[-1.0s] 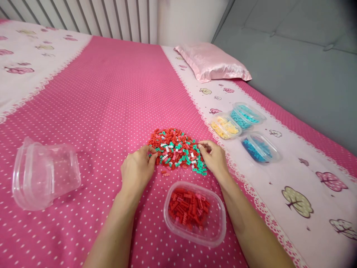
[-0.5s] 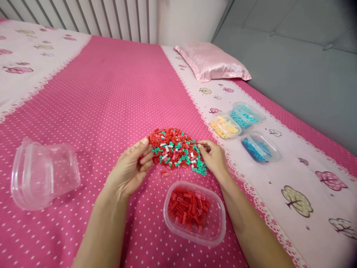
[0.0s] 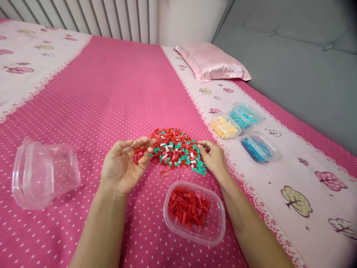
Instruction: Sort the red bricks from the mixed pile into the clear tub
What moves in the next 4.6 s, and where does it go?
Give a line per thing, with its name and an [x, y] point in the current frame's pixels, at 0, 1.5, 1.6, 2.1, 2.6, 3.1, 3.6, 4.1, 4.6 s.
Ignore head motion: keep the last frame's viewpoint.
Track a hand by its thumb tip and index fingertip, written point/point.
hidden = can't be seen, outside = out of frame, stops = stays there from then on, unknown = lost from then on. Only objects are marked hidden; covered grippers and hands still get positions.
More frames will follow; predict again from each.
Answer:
handful of red bricks: [139, 154] [134, 156] [134, 155] hidden hidden hidden hidden [139, 172] [143, 165]
left hand: [134, 142]/[143, 140] [140, 143]/[138, 143] [137, 144]/[137, 142] [142, 141]/[142, 144] [149, 159]/[148, 158] [153, 161]/[150, 159] [154, 164]/[147, 165] [156, 159]/[158, 155] [155, 146]/[160, 156]

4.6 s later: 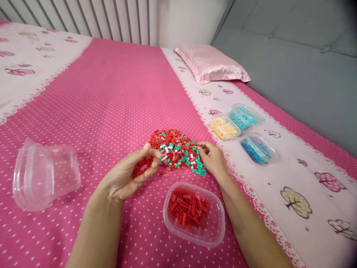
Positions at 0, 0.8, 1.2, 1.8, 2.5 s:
handful of red bricks: [143, 166] [153, 169] [157, 170] [198, 202] hidden
small red brick: [163, 173] [170, 172] [174, 172] hidden hidden
left hand: [155, 148]/[160, 158] [163, 178]/[164, 179] [179, 176]/[174, 177] [212, 218]/[216, 212] [209, 199]/[208, 193]
right hand: [198, 147]/[196, 146] [199, 147]/[196, 146] [199, 147]/[196, 146] [199, 147]/[196, 145] [206, 146]/[198, 144]

